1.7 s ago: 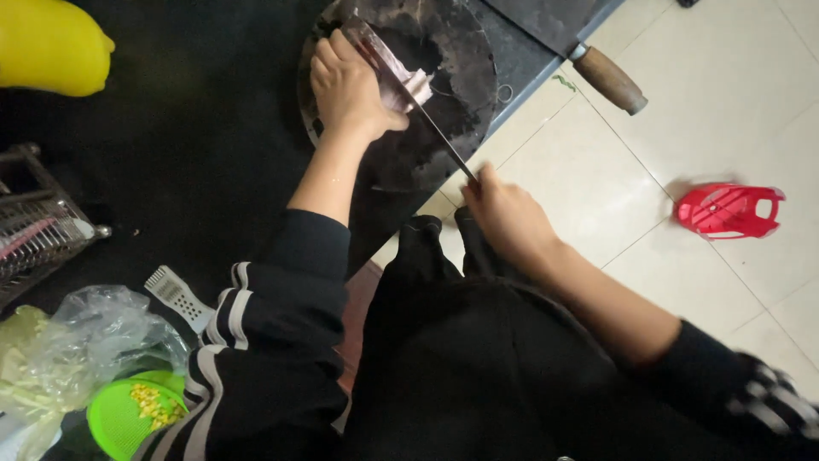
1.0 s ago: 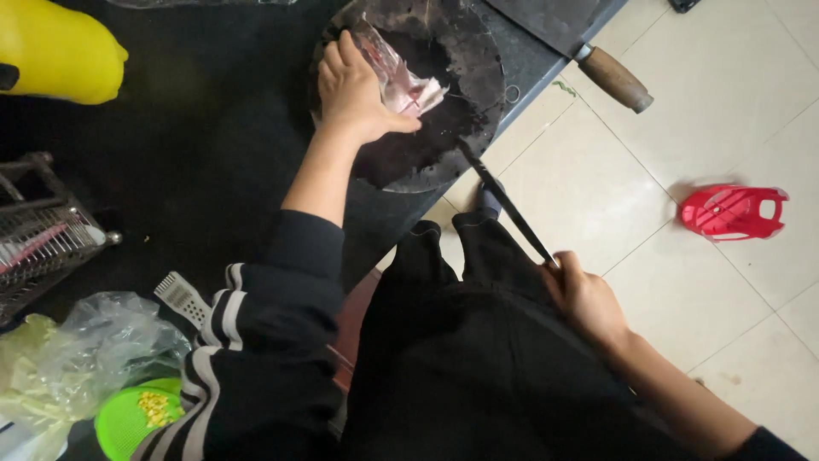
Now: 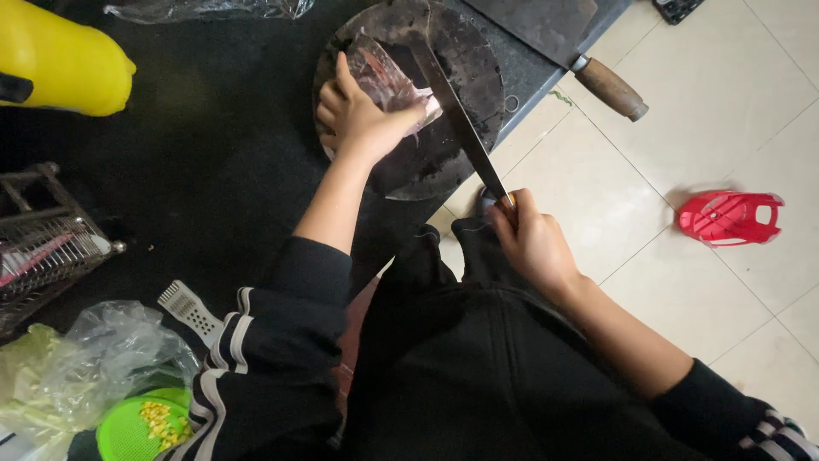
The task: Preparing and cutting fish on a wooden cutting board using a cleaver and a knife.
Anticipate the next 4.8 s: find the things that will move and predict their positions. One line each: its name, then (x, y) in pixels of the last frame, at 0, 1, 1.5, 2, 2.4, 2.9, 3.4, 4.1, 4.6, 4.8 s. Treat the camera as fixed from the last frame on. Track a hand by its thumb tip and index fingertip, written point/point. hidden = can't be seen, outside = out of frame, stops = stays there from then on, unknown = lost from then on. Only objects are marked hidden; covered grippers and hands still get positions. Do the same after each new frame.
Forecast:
long knife with wooden handle: (471, 143) (446, 161) (402, 106) (434, 159) (455, 182) (445, 156) (408, 92) (421, 122) (419, 122) (410, 129)
raw fish head: (386, 82) (390, 87) (391, 88) (394, 98) (406, 100) (404, 96) (398, 100) (403, 102) (394, 116) (394, 116)
left hand: (426, 110)/(336, 55) (389, 101)/(338, 64) (391, 106)/(340, 69) (391, 113)/(339, 74) (407, 116)/(354, 80) (409, 122)/(353, 78) (410, 120)/(352, 78) (407, 117)/(353, 80) (426, 209)/(429, 203) (454, 207)/(448, 200)
right hand: (492, 213)/(512, 217) (474, 230)/(492, 228) (419, 161)/(441, 165) (454, 222)/(473, 225) (475, 246)/(491, 248) (468, 219)/(485, 217) (429, 153)/(449, 146) (434, 189)/(454, 190) (439, 206)/(453, 200) (462, 205)/(459, 199)

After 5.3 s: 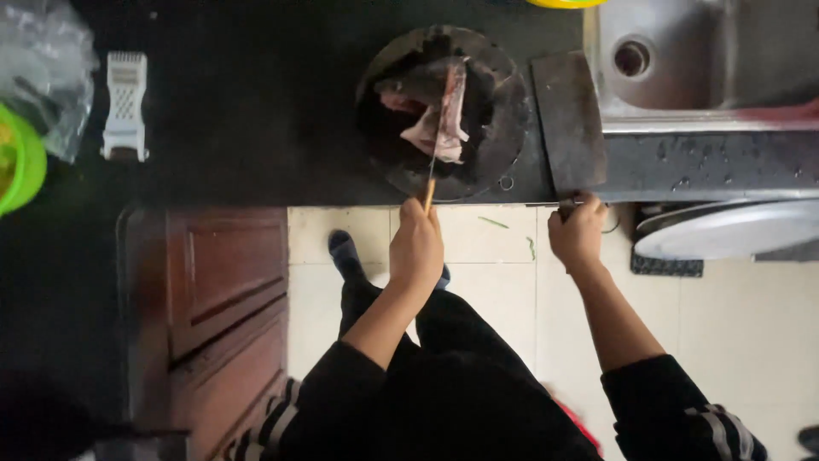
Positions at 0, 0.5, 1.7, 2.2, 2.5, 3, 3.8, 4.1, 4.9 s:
long knife with wooden handle: (438, 138) (441, 134) (438, 137) (437, 128) (439, 123) (443, 110) (460, 115) (461, 113) (454, 105)
broad cleaver with wooden handle: (571, 131) (593, 123) (500, 70) (491, 79) (494, 68) (537, 63) (565, 121) (555, 124) (555, 124)
raw fish head: (430, 108) (430, 108) (430, 108) (430, 108) (430, 108) (430, 108) (430, 108) (430, 108) (437, 75)
left hand: (432, 210)/(424, 211) (438, 209)/(426, 214) (438, 199)/(431, 203) (437, 198)/(422, 195) (439, 195)/(423, 191) (444, 188)/(427, 186) (478, 185)/(452, 190) (486, 187)/(454, 191) (439, 99)/(431, 15)
right hand: (556, 214)/(581, 198) (570, 240)/(581, 232) (549, 148)/(567, 141) (543, 159)/(560, 148) (543, 151)/(559, 146) (558, 179)/(573, 167) (553, 207)/(577, 196) (519, 203)/(539, 180) (430, 179)/(449, 164)

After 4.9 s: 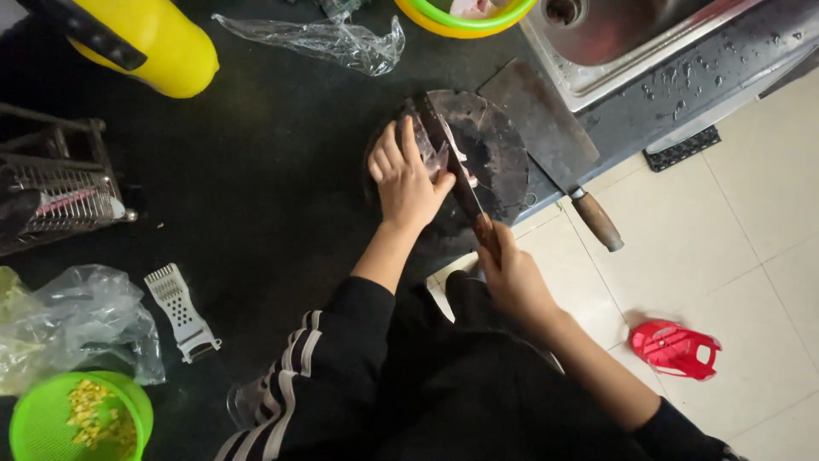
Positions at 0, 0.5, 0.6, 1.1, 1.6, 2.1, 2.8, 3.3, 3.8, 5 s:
long knife with wooden handle: (462, 177) (478, 187) (479, 190) (469, 192) (472, 188) (464, 200) (440, 149) (444, 149) (454, 173) (466, 149)
raw fish head: (425, 147) (419, 147) (419, 146) (422, 149) (420, 149) (424, 149) (427, 153) (429, 154) (425, 142) (428, 126)
left hand: (444, 175)/(405, 119) (434, 164)/(400, 119) (433, 163)/(397, 118) (433, 163)/(391, 118) (433, 159)/(391, 117) (431, 158)/(389, 118) (433, 154)/(401, 113) (437, 150)/(405, 110) (431, 195)/(408, 102) (448, 156)/(407, 101)
right hand: (478, 251)/(485, 227) (490, 258)/(498, 235) (492, 266)/(500, 244) (492, 265)/(499, 241) (489, 265)/(497, 240) (486, 274)/(493, 247) (457, 219)/(467, 207) (459, 219)/(472, 214) (479, 244)/(489, 234) (495, 225)/(504, 212)

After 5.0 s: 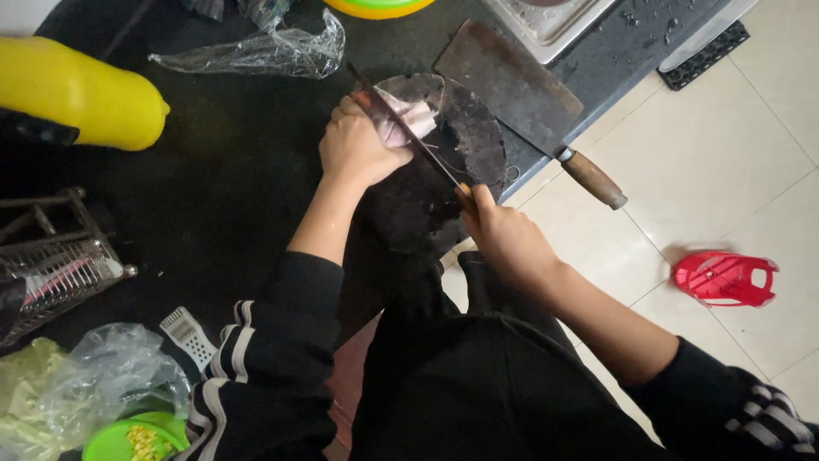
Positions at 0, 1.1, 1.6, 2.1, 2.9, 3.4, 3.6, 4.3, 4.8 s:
long knife with wooden handle: (421, 146) (445, 171) (429, 159) (426, 147) (422, 148) (422, 145) (402, 123) (405, 157) (409, 169)
raw fish head: (394, 118) (402, 126) (406, 128) (407, 125) (407, 126) (404, 121) (407, 119) (394, 149) (394, 149)
left hand: (409, 154)/(353, 105) (419, 158)/(360, 101) (418, 164)/(356, 100) (420, 157)/(363, 107) (423, 155)/(367, 114) (417, 154)/(364, 109) (414, 147)/(361, 108) (398, 237)/(396, 227) (436, 259)/(413, 243)
right hand: (468, 221)/(477, 204) (486, 242)/(499, 225) (463, 223)/(475, 217) (459, 209)/(475, 204) (462, 213)/(474, 206) (458, 206)/(472, 202) (438, 188)/(451, 175) (411, 243)/(425, 234) (557, 185)/(583, 163)

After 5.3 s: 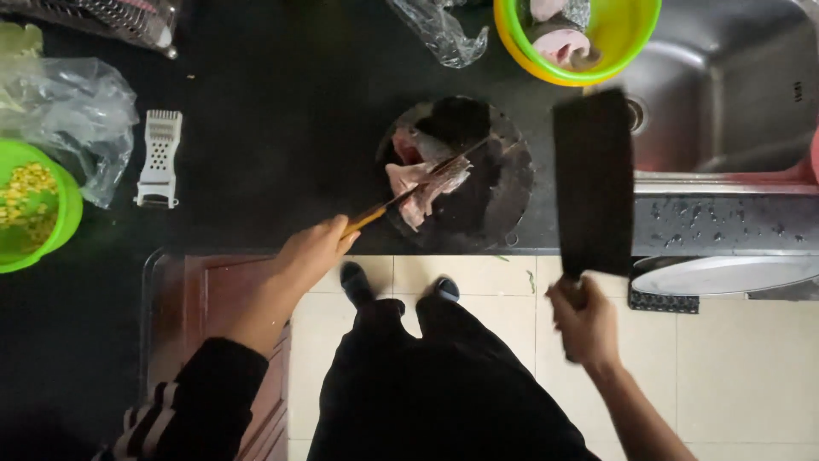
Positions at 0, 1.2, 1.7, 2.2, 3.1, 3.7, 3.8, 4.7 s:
long knife with wooden handle: (416, 187) (409, 191) (416, 185) (422, 189) (467, 192) (461, 179) (458, 186) (450, 219)
broad cleaver with wooden handle: (594, 190) (506, 143) (516, 135) (512, 137) (569, 169) stops
left hand: (354, 237)/(344, 228) (362, 239)/(350, 229) (367, 239)/(353, 231) (372, 245)/(360, 236) (490, 273)/(469, 274) (457, 205)/(441, 176) (457, 186)/(440, 131) (443, 180)/(426, 128)
right hand: (547, 291)/(559, 299) (525, 234)/(543, 242) (524, 225)/(542, 236) (528, 230)/(544, 238) (602, 238)/(624, 240) (465, 250)/(474, 227) (461, 254)/(474, 224) (444, 291)/(461, 274)

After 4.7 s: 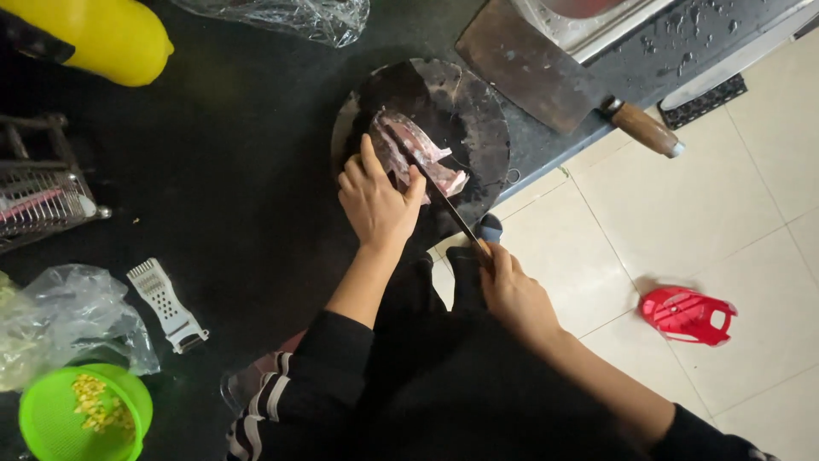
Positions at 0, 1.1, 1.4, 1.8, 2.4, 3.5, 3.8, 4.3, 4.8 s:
long knife with wooden handle: (444, 202) (448, 198) (452, 195) (457, 191) (413, 135) (444, 146) (432, 149) (422, 139) (439, 131)
raw fish head: (409, 156) (398, 135) (386, 126) (394, 117) (384, 106) (382, 91) (369, 91) (365, 89) (378, 84)
left hand: (413, 175)/(364, 138) (395, 149)/(354, 113) (376, 120)/(366, 122) (381, 124)/(366, 113) (377, 113)/(362, 110) (397, 127)/(372, 74) (375, 118)/(346, 74) (376, 110)/(339, 79) (380, 107)/(347, 79)
right hand: (481, 274)/(487, 247) (477, 261)/(489, 255) (486, 261)/(497, 250) (493, 262)/(505, 247) (439, 196)/(454, 191) (470, 213)/(488, 204) (469, 213)/(482, 201) (500, 216)/(496, 199) (539, 212)/(522, 179)

